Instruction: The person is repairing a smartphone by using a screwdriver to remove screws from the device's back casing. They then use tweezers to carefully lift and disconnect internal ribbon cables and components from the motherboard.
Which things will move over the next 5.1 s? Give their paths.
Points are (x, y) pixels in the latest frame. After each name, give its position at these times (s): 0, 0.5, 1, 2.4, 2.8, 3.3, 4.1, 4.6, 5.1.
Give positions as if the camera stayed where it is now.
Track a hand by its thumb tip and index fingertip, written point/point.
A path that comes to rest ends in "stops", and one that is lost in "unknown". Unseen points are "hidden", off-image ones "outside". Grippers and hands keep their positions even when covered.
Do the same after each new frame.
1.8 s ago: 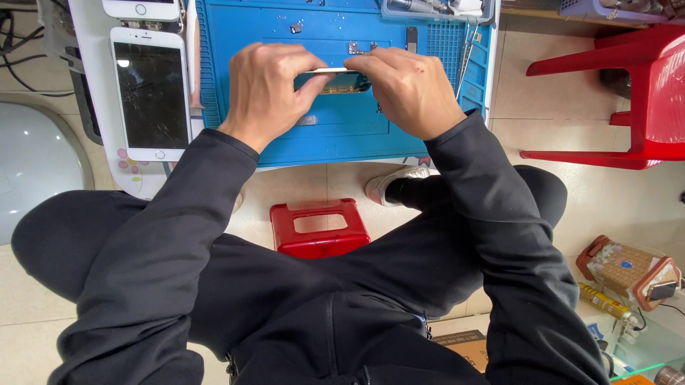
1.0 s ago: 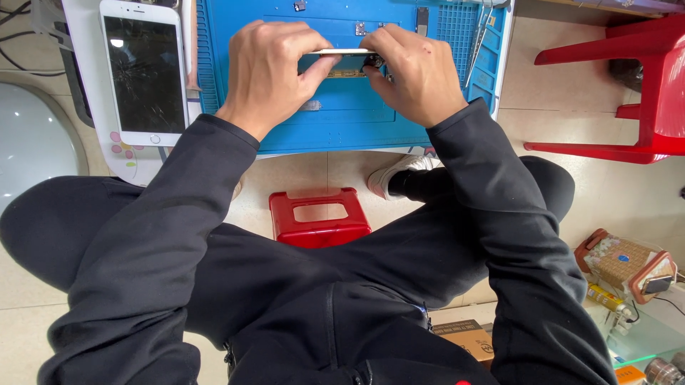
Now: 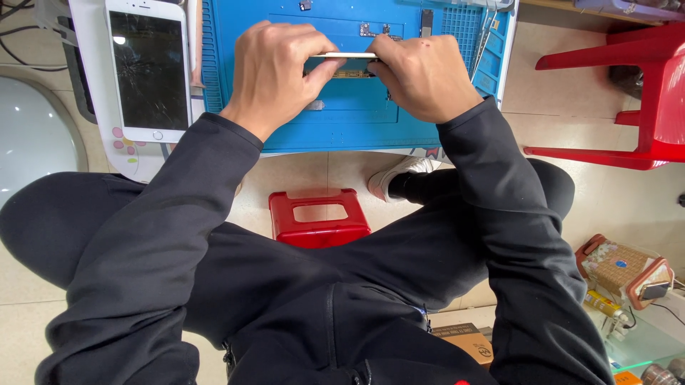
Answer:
metal tweezers: (482, 47) (482, 47) hidden (395, 94) (392, 91) (388, 85) stops
right hand: (373, 59)/(382, 61) (371, 60)/(380, 58) (432, 29)/(439, 12) (368, 88)/(373, 88) (366, 85)/(373, 85) (363, 79)/(370, 82) stops

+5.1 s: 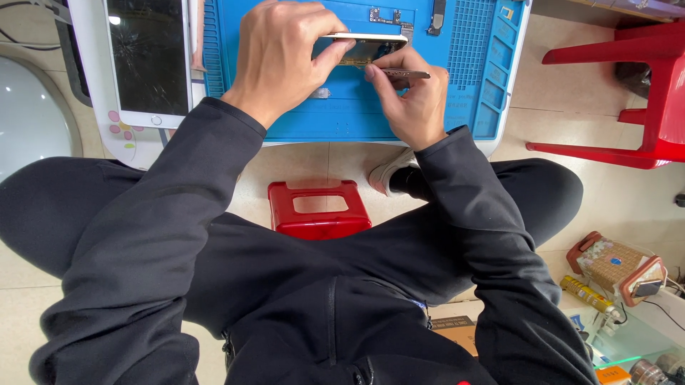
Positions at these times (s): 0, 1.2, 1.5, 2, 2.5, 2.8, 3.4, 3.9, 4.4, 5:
white smartphone under repair: (358, 47) (357, 48) (358, 48) (358, 48) (357, 48) (356, 47) (357, 49) (353, 44) (352, 42) (348, 35)
metal tweezers: (398, 73) (395, 74) (394, 72) (394, 75) (393, 74) (411, 76) outside outside outside outside
left hand: (354, 37)/(343, 33) (353, 36)/(340, 36) (353, 37)/(340, 35) (354, 36)/(339, 35) (347, 35)/(340, 35) (345, 35)/(342, 36) (342, 41)/(325, 57) (340, 34)/(329, 52) (343, 34)/(327, 48) (345, 32)/(326, 42)
right hand: (370, 67)/(374, 67) (368, 71)/(371, 72) (367, 70)/(370, 72) (366, 74)/(369, 72) (365, 75)/(369, 73) (377, 77)/(381, 78) outside outside outside outside

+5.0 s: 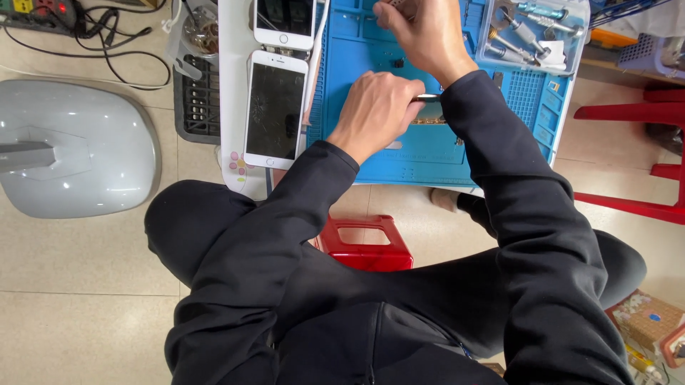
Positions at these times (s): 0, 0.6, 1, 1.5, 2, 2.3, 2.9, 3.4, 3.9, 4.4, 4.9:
white smartphone under repair: (424, 106) (424, 109) (426, 111) (426, 111) (426, 110) (426, 109) (424, 110) (426, 111) (429, 114) (434, 114) (438, 116)
metal tweezers: (394, 5) (417, 1) (423, 4) (423, 5) (419, 4) (418, 6) (415, 10) (417, 9) (438, 11) (625, 93) (601, 121)
left hand: (420, 103)/(406, 111) (420, 105)/(410, 108) (419, 107)/(409, 111) (420, 107)/(408, 113) (418, 106)/(407, 113) (419, 106)/(407, 113) (419, 107)/(408, 112) (418, 107)/(408, 112) (421, 109)/(412, 114) (429, 111)/(426, 110) (430, 110)/(428, 113)
right hand: (379, 10)/(385, 13) (376, 12)/(383, 14) (376, 14)/(384, 14) (377, 14)/(384, 15) (379, 13)/(385, 13) (378, 15)/(384, 15) (378, 18)/(386, 15) (381, 14)/(387, 15) (404, 6)/(415, 22) (556, 83)/(569, 57) (520, 120)/(541, 98)

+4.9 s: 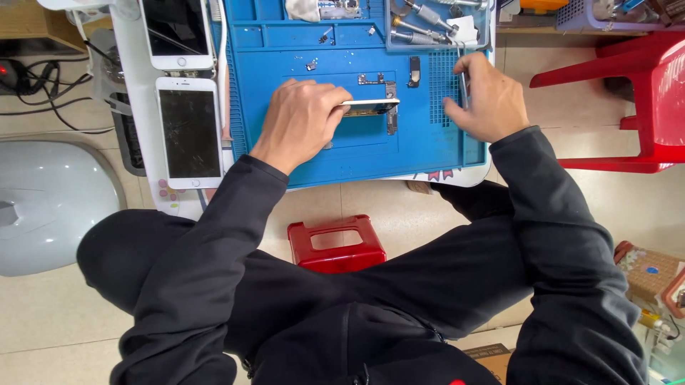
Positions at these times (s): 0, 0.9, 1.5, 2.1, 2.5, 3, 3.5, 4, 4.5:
white smartphone under repair: (354, 107) (353, 108) (353, 105) (342, 104) (348, 101) (347, 101) (346, 100) (341, 102) (336, 105)
metal tweezers: (463, 86) (443, 78) stops
silver precision screwdriver: hidden hidden (457, 44) (371, 92) (371, 93) (369, 95) (368, 95) (359, 100) (343, 108)
left hand: (345, 103)/(345, 106) (348, 112)/(344, 100) (329, 101)/(341, 96) (347, 130)/(337, 96) (339, 100)/(337, 95) (339, 99)/(337, 99) (339, 98)/(336, 99) (343, 98)/(334, 100) (346, 112)/(329, 104)
right hand: (446, 97)/(460, 72) (443, 19)/(452, 17) (475, 28)/(473, 42) (360, 94)/(370, 92) (358, 94)/(369, 90) (354, 97)/(367, 93) (353, 97)/(367, 91) (343, 96)/(357, 96) (340, 94)/(352, 95)

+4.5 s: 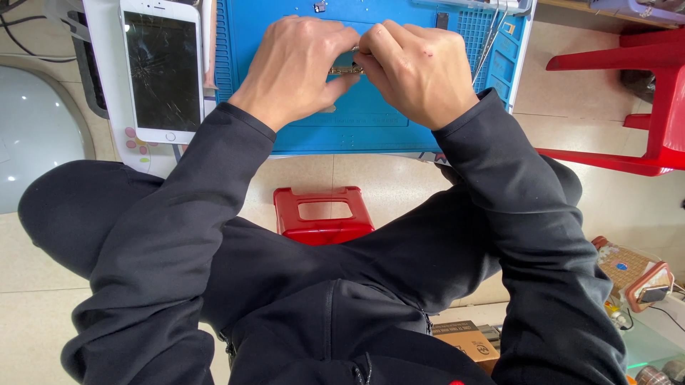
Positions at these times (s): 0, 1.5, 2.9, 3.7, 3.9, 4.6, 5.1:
left hand: (359, 72)/(341, 60) (355, 47)/(336, 56) (357, 47)/(340, 53) (356, 47)/(341, 51) (356, 47)/(340, 54) (355, 46)/(337, 57) (361, 47)/(345, 50)
right hand: (357, 48)/(372, 51) (369, 39)/(371, 35) (380, 42)/(366, 39) (377, 41)/(366, 37) (377, 39)/(366, 37) (361, 38)/(366, 35) (375, 37)/(355, 28)

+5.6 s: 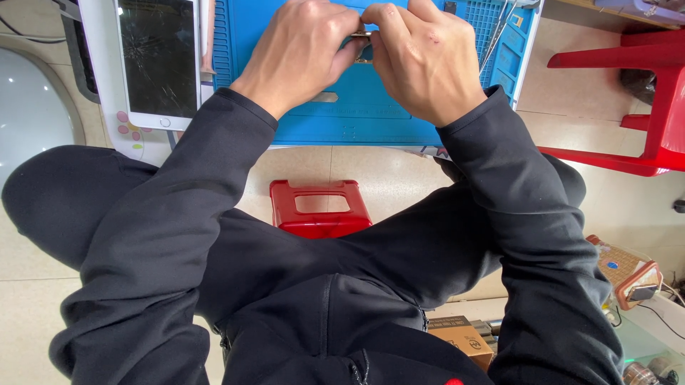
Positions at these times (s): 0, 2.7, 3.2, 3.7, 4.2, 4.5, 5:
white smartphone under repair: (363, 45) (378, 46) stops
metal tweezers: (497, 35) (497, 35) (503, 50) (467, 84) (416, 74) stops

